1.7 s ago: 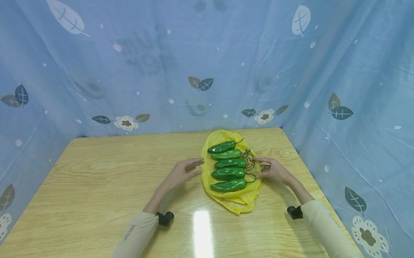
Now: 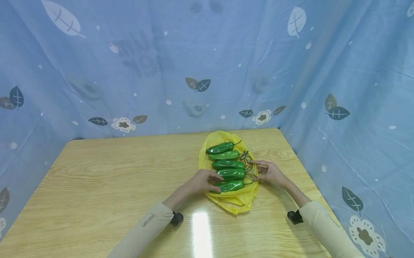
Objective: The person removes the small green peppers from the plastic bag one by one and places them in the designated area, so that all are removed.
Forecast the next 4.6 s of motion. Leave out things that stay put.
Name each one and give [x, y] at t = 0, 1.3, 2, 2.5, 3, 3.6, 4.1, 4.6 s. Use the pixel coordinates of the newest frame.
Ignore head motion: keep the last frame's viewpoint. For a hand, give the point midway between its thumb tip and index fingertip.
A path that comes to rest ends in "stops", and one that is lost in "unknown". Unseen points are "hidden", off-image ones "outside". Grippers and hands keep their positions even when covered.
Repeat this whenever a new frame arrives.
green pepper: [228, 186] [230, 188] [216, 182] [202, 190] [194, 177] [187, 162] [182, 150] [179, 145]
left hand: [223, 188] [226, 191] [211, 185] [197, 192] [190, 180] [182, 165] [178, 153] [175, 147]

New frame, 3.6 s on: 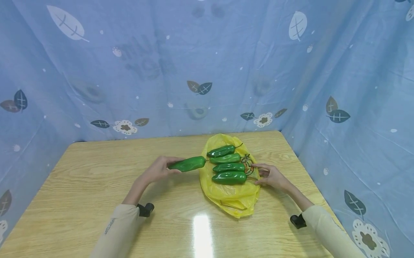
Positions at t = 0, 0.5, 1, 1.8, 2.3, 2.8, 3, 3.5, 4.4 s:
green pepper: [188, 164] [184, 152] [181, 147] [182, 151] stops
left hand: [183, 167] [179, 155] [176, 149] [177, 153] [177, 153] [176, 149] [174, 146] [177, 149] [204, 160]

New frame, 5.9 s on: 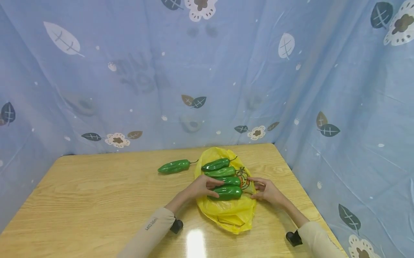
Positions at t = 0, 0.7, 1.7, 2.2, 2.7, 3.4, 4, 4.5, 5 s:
green pepper: [225, 193] [225, 194] [225, 195] [213, 190] [198, 191] [180, 192] [172, 183] [172, 182] [172, 179]
left hand: [223, 192] [221, 196] [221, 197] [208, 192] [193, 193] [174, 194] [166, 185] [167, 183] [166, 182]

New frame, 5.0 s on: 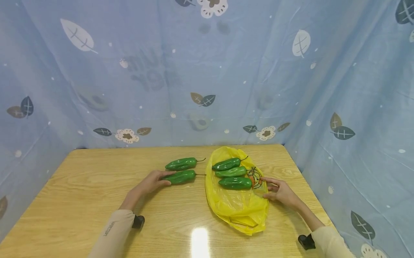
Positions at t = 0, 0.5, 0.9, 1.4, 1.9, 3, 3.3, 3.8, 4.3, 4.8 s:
left hand: [173, 179] [176, 179] [176, 178] [174, 174] [174, 170] [194, 187] [203, 191] [219, 192] [226, 189] [229, 183]

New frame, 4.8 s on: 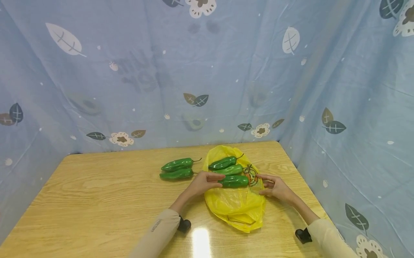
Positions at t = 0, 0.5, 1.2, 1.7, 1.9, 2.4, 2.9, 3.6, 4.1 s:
green pepper: [232, 181] [234, 183] [234, 180] [237, 179] [238, 183] [229, 178] [219, 182] [200, 184] [193, 197]
left hand: [225, 182] [228, 182] [231, 183] [233, 183] [235, 185] [226, 180] [215, 185] [195, 188] [187, 199]

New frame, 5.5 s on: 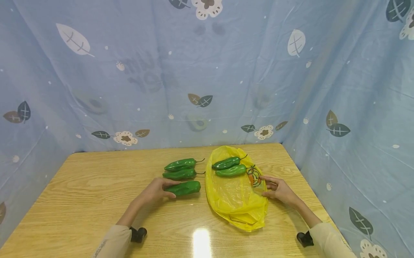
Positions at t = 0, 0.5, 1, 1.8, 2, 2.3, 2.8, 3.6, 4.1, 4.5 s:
left hand: [179, 191] [179, 192] [180, 191] [179, 189] [179, 189] [178, 188] [172, 181] [179, 189] [189, 194] [200, 192]

